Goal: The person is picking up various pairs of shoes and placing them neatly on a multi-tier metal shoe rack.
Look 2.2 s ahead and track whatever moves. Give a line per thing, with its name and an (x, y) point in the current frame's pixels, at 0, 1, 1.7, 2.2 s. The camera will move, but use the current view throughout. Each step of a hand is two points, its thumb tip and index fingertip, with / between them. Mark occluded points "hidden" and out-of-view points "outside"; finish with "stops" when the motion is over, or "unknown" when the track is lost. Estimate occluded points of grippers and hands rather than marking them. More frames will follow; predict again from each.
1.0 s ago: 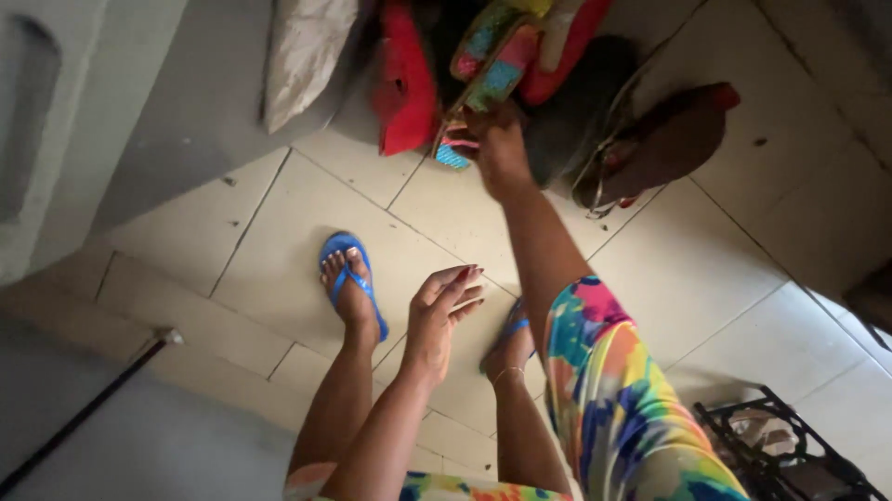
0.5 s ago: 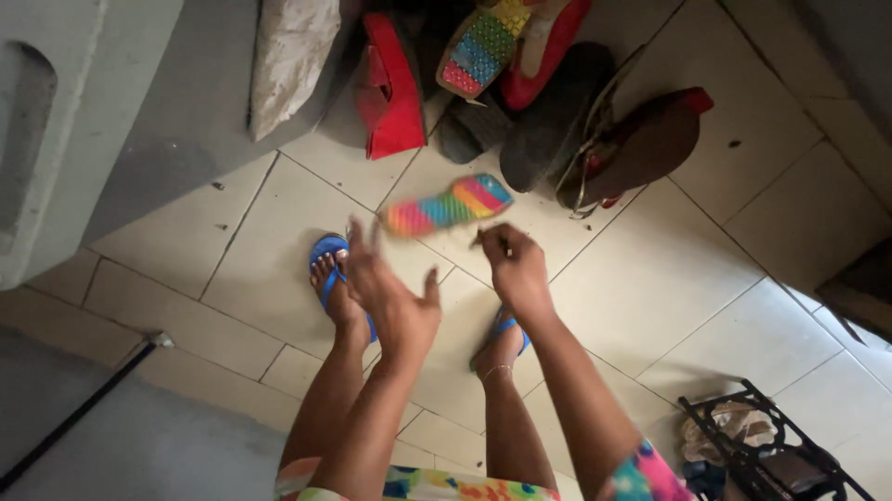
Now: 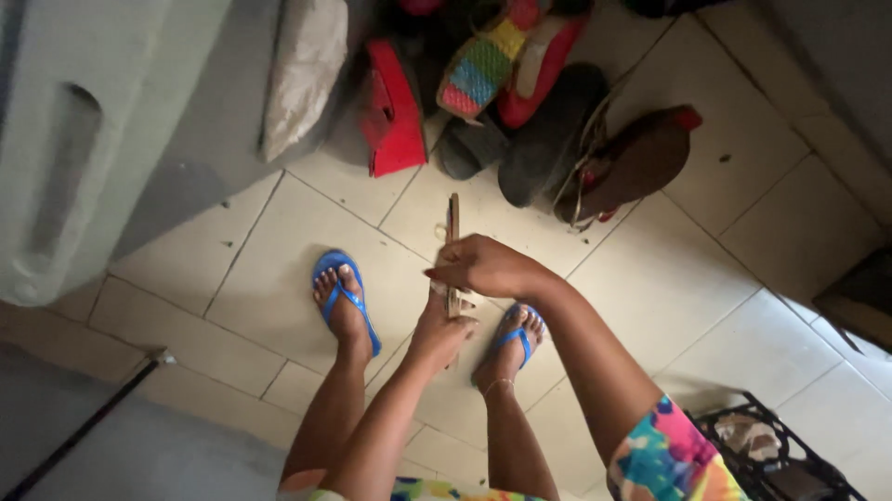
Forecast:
rainbow flat sandal: (453, 271) (384, 279) outside outside
rainbow flat sandal: (485, 64) (478, 132) outside outside
left hand: (472, 319)/(459, 284) (413, 304)/(421, 293) outside outside
right hand: (429, 277)/(449, 285) (456, 184)/(499, 167) outside outside

